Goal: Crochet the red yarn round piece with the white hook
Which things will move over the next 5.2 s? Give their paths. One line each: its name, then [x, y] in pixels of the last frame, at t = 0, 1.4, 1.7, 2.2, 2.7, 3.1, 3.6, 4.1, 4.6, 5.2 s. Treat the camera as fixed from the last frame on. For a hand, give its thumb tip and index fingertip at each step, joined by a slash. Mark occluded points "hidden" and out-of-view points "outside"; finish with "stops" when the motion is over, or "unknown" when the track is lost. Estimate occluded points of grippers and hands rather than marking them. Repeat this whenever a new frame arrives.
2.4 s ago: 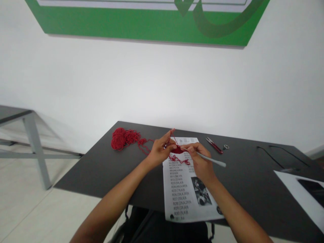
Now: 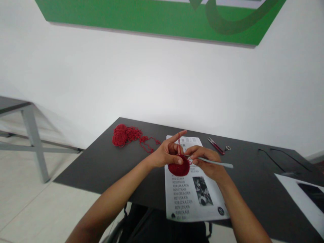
red crochet round piece: [179, 166] [175, 165] [173, 164] [179, 162] [183, 156] [185, 154] [186, 154] [188, 158] [187, 156] [186, 154]
white crochet hook: [211, 162] [204, 155] [205, 158] [203, 155] [207, 160] [209, 159] [210, 160] [215, 150] [221, 153] [221, 165]
left hand: [184, 164]/[186, 132] [178, 157]/[186, 137] [177, 156]/[185, 136] [181, 156]/[186, 138] [183, 142]/[183, 136] [168, 128]/[175, 139] [187, 149]/[188, 136] [189, 152]/[189, 139] [188, 150]/[188, 138] [188, 154]/[188, 138]
right hand: [191, 161]/[191, 161] [196, 151]/[192, 156] [195, 156]/[193, 156] [196, 150]/[193, 154] [191, 151]/[190, 149] [191, 151]/[193, 149] [193, 151]/[192, 148] [201, 147]/[196, 149] [203, 149]/[198, 151] [197, 154]/[194, 154]

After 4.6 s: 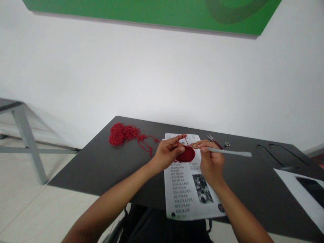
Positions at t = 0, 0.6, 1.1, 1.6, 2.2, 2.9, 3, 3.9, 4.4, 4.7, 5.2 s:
red crochet round piece: [186, 155] [185, 152] [184, 150] [184, 151] [179, 146] [177, 145] [177, 145] [185, 153] [183, 154] [180, 155] [179, 152]
white crochet hook: [222, 151] [221, 163] [201, 175] [203, 173] [203, 165] [192, 167] [198, 165] [205, 163] [208, 161] [203, 161] [199, 167]
left hand: [187, 149]/[186, 135] [187, 152]/[186, 136] [185, 152]/[187, 138] [185, 148]/[184, 137] [181, 142]/[179, 134] [178, 139]/[178, 134] [178, 139]/[177, 134] [186, 147]/[181, 141] [173, 137]/[175, 151] [177, 140]/[182, 133] [164, 126]/[176, 140]
right hand: [202, 147]/[197, 149] [196, 152]/[193, 152] [187, 156]/[184, 155] [185, 155]/[183, 150] [187, 150]/[184, 147] [182, 154]/[178, 154] [183, 152]/[179, 149] [189, 147]/[185, 146] [189, 148]/[186, 149] [184, 150]/[182, 151] [183, 151]/[179, 152]

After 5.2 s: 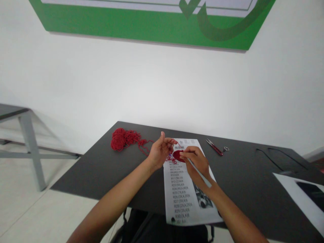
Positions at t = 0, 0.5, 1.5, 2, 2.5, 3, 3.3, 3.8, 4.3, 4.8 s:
red crochet round piece: [179, 156] [183, 157] [182, 156] [178, 160] [177, 159] [175, 160] [172, 161] [180, 159] stops
white crochet hook: [197, 170] [205, 164] [196, 172] [205, 165] [207, 164] [206, 162] [203, 161] [204, 155] [206, 150] [211, 151]
left hand: [164, 131]/[176, 144] [184, 154]/[185, 141] [184, 150]/[183, 141] [185, 158]/[185, 139] [182, 158]/[183, 139] [178, 156]/[183, 141] [173, 153]/[181, 144] [184, 158]/[185, 145] [188, 158]/[185, 144] [189, 159]/[185, 144]
right hand: [182, 155]/[179, 156] [188, 150]/[186, 153] [186, 155]/[184, 153] [186, 156]/[187, 157] [189, 157]/[187, 157] [192, 157]/[189, 158] [192, 157]/[188, 159] [197, 148]/[192, 153] [194, 147]/[190, 148] [195, 148]/[191, 151]

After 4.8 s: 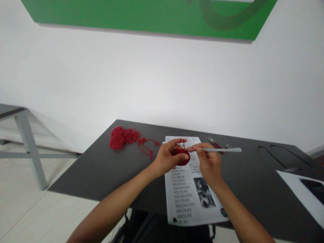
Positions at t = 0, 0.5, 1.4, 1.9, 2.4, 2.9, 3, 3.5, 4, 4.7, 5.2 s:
red crochet round piece: [182, 157] [180, 152] [177, 149] [174, 145] [180, 153] [182, 155] [182, 152] [185, 154] [188, 158] [183, 160] [184, 157]
white crochet hook: [214, 150] [202, 172] [200, 167] [200, 165] [206, 155] [205, 159] [204, 160] [208, 158] [211, 156] [206, 158] [205, 168]
left hand: [191, 158]/[186, 142] [183, 153]/[185, 142] [180, 146]/[180, 138] [176, 144]/[179, 140] [181, 148]/[179, 138] [185, 148]/[179, 137] [186, 149]/[179, 138] [173, 136]/[174, 153] [178, 140]/[177, 147] [171, 136]/[179, 135] [182, 152]/[184, 136]
right hand: [197, 147]/[193, 150] [185, 158]/[181, 155] [184, 152]/[183, 153] [184, 153]/[181, 146] [191, 147]/[187, 149] [187, 149]/[186, 151] [186, 149]/[186, 150] [188, 151]/[190, 151] [193, 153]/[195, 151] [186, 156]/[187, 155] [187, 152]/[186, 151]

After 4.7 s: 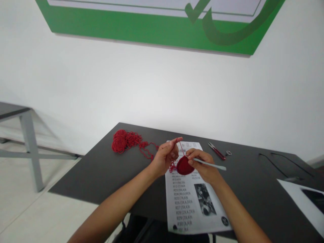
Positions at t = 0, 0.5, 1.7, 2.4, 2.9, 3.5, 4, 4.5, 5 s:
red crochet round piece: [185, 165] [186, 162] [184, 169] [180, 169] [178, 168] [174, 169] [183, 162] [185, 163] [188, 163]
white crochet hook: [208, 164] [206, 174] [211, 166] [211, 163] [209, 164] [205, 165] [208, 166] [209, 165] [218, 156]
left hand: [173, 141]/[182, 140] [184, 157]/[186, 142] [190, 170]/[191, 142] [184, 166]/[189, 142] [180, 163]/[188, 143] [175, 161]/[187, 146] [188, 164]/[188, 143] [185, 155]/[184, 138] [189, 159]/[187, 140]
right hand: [188, 161]/[189, 160] [189, 157]/[188, 156] [192, 165]/[191, 163] [195, 161]/[193, 160] [196, 161]/[193, 161] [196, 161]/[192, 163] [189, 158]/[189, 158] [192, 157]/[191, 155] [204, 153]/[199, 154]

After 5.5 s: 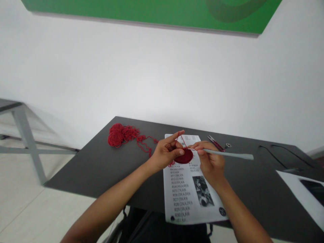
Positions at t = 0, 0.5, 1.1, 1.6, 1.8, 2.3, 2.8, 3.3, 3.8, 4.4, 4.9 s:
red crochet round piece: [184, 156] [185, 154] [177, 147] [174, 145] [179, 150] [184, 153] [178, 162] [175, 162] [170, 163] [181, 159] [181, 158]
white crochet hook: [222, 153] [200, 176] [204, 162] [207, 156] [208, 150] [201, 172] [209, 160] [209, 159] [205, 157] [210, 147] [216, 150]
left hand: [186, 153]/[184, 130] [186, 150]/[184, 133] [179, 141]/[176, 126] [179, 144]/[178, 128] [182, 147]/[181, 133] [182, 145]/[185, 137] [184, 161]/[189, 141] [178, 159]/[186, 140] [172, 156]/[183, 144] [187, 158]/[188, 141] [189, 159]/[187, 142]
right hand: [198, 150]/[194, 151] [187, 156]/[183, 152] [185, 149]/[184, 149] [192, 147]/[188, 149] [196, 145]/[192, 148] [187, 150]/[184, 147] [187, 156]/[186, 156] [194, 156]/[190, 156] [197, 154]/[192, 157] [192, 147]/[190, 146] [195, 148]/[192, 150]

